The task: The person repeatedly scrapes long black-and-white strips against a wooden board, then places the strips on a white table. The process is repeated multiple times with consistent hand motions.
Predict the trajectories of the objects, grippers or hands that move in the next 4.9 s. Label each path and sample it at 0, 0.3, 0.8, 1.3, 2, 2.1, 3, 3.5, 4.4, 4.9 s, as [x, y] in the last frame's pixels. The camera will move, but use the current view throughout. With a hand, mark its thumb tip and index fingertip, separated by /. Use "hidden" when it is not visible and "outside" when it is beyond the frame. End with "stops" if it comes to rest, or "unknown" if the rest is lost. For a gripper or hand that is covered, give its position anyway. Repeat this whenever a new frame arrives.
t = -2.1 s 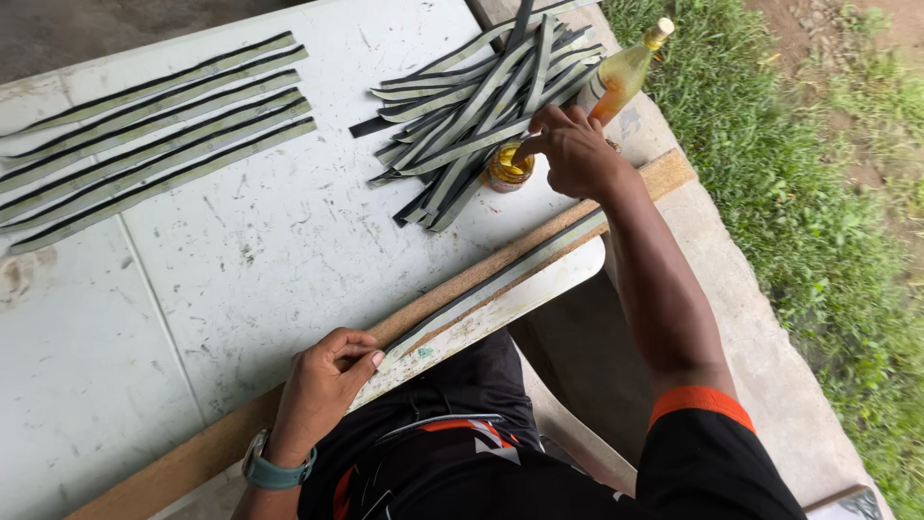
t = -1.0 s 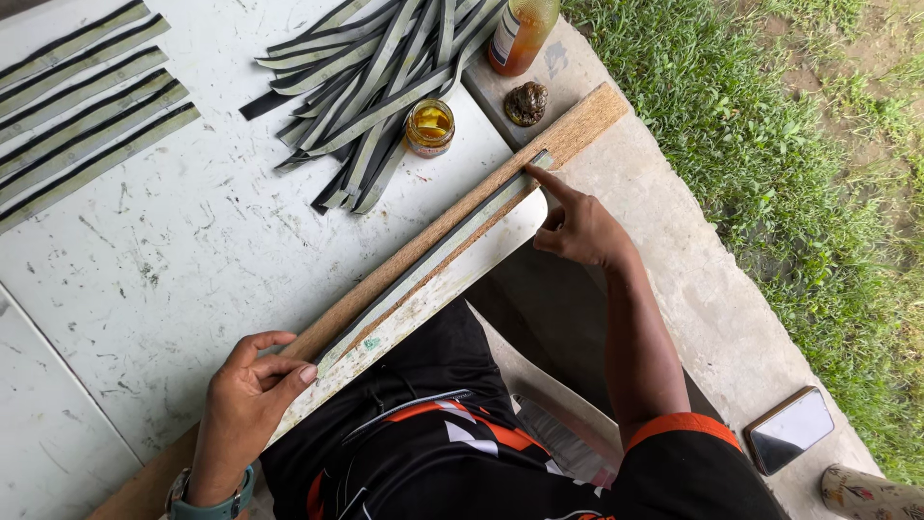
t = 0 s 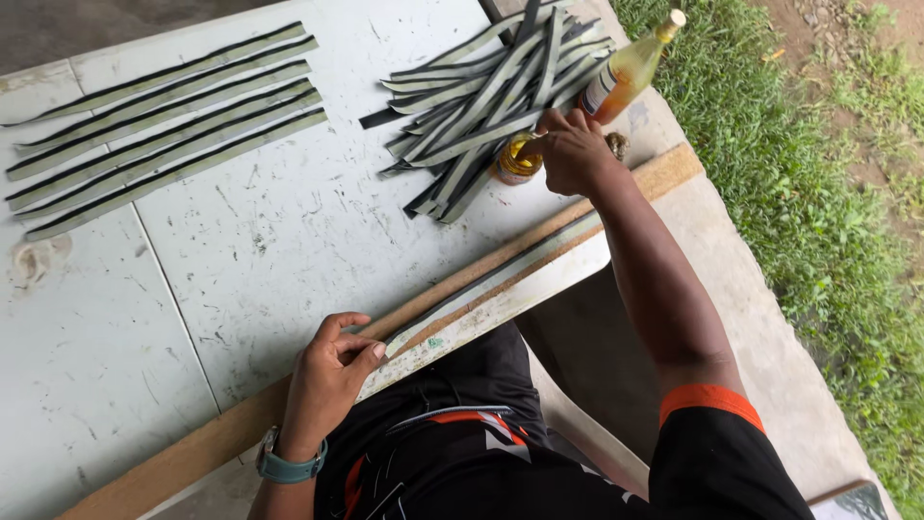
black-and-white strip: [495, 279] [497, 277] [499, 272] [497, 275] [513, 264] [513, 264] [513, 264] [513, 264] [499, 268] [498, 269]
left hand: [381, 347]/[366, 320] [380, 347]/[366, 323] [375, 345]/[356, 318] [375, 345]/[355, 319] [374, 332]/[358, 308] [376, 338]/[362, 314] [355, 335]/[344, 318] [343, 342]/[332, 324] [388, 352]/[372, 339] [379, 356]/[366, 347]
right hand: [558, 167]/[520, 158] [565, 169]/[518, 165] [559, 334]/[547, 244] [511, 350]/[495, 263] [474, 300]/[468, 265] [540, 209]/[545, 181] [522, 290]/[512, 197] [430, 400]/[412, 311] [487, 339]/[464, 284] [505, 288]/[505, 265]

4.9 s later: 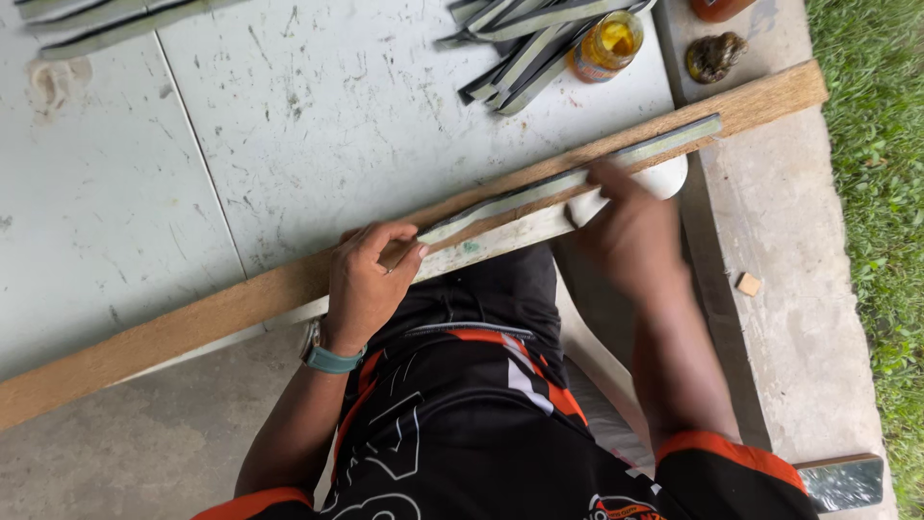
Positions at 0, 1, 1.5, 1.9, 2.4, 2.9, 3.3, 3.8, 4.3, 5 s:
black-and-white strip: [569, 181] [566, 185] [572, 174] [576, 175] [571, 177] [577, 182] [564, 183] [580, 172] [304, 60] outside
left hand: [422, 247]/[410, 235] [418, 242]/[399, 208] [419, 239]/[398, 201] [406, 236]/[389, 201] [421, 241]/[412, 227] [414, 244]/[396, 205] [409, 238]/[383, 207] [412, 225]/[387, 183] [134, 108]/[79, 78] outside
right hand: [572, 204]/[579, 177] [600, 255]/[585, 157] [515, 274]/[497, 189] [473, 278]/[452, 211] [537, 240]/[521, 188] [706, 187]/[710, 148] [724, 140]/[775, 66] [554, 209]/[568, 91] [466, 25]/outside [390, 10]/outside

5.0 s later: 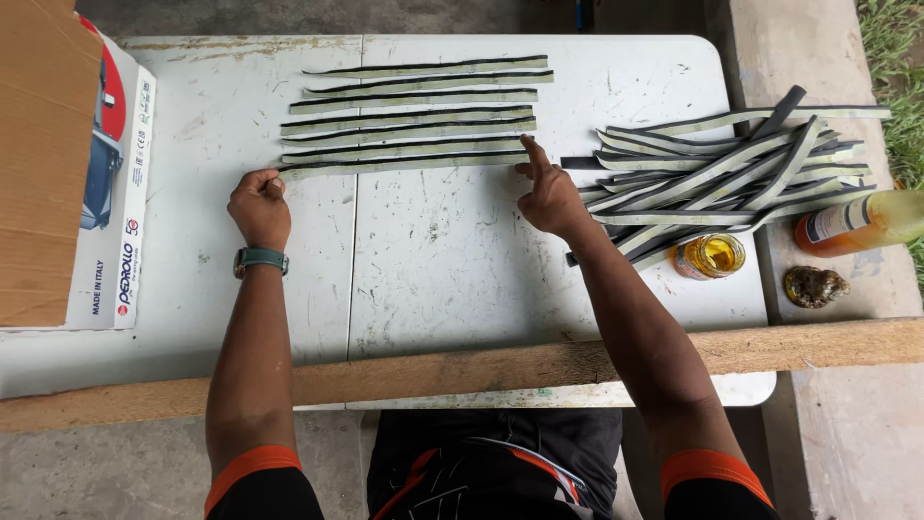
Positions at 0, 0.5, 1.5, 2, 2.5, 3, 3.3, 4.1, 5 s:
black-and-white strip: hidden hidden hidden [703, 241] [598, 280] [666, 351] [678, 360] [674, 367] [682, 367]
left hand: [274, 181]/[277, 175] [278, 177]/[255, 171] [328, 158]/[312, 146] [596, 252]/[595, 233] [412, 249]/[405, 245] [501, 349]/[504, 338] [525, 362]/[518, 350] [531, 368]/[529, 343] [523, 367]/[521, 338]
right hand: [531, 199]/[528, 131] [533, 197]/[525, 137] [641, 195]/[640, 142] [595, 256]/[612, 190] [623, 283]/[624, 228] [854, 332]/[897, 283] [850, 329]/outside [789, 332]/[758, 293] [793, 416]/[836, 346]

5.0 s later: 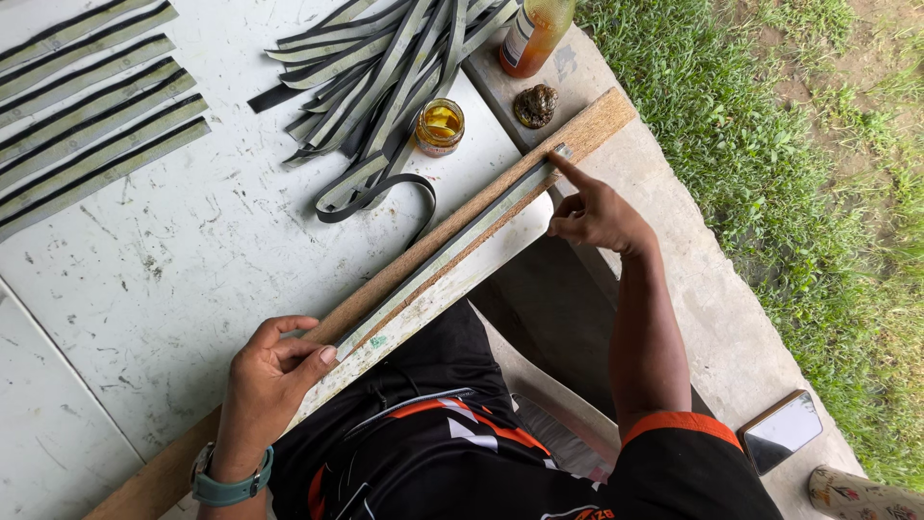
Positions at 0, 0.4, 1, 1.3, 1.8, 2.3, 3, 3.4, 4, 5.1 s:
black-and-white strip: [448, 256] [451, 251] [438, 250] [432, 253] [438, 248] [439, 253] [429, 253] stops
left hand: [329, 350]/[315, 322] [333, 352]/[317, 322] [334, 351]/[318, 321] [334, 347]/[316, 317] [335, 345]/[325, 326] [335, 351]/[323, 335] [269, 366]/[246, 343] [267, 369]/[244, 349] [349, 399]/[368, 371] [231, 402]/[226, 381]
right hand: [556, 228]/[554, 152] [538, 255]/[523, 176] [497, 171]/[464, 134] [480, 136]/[439, 133] [528, 260]/[486, 174] [470, 329]/[444, 237] [387, 381]/[348, 313] [483, 164]/[449, 125] [517, 154]/[467, 139] [413, 362]/[390, 278]

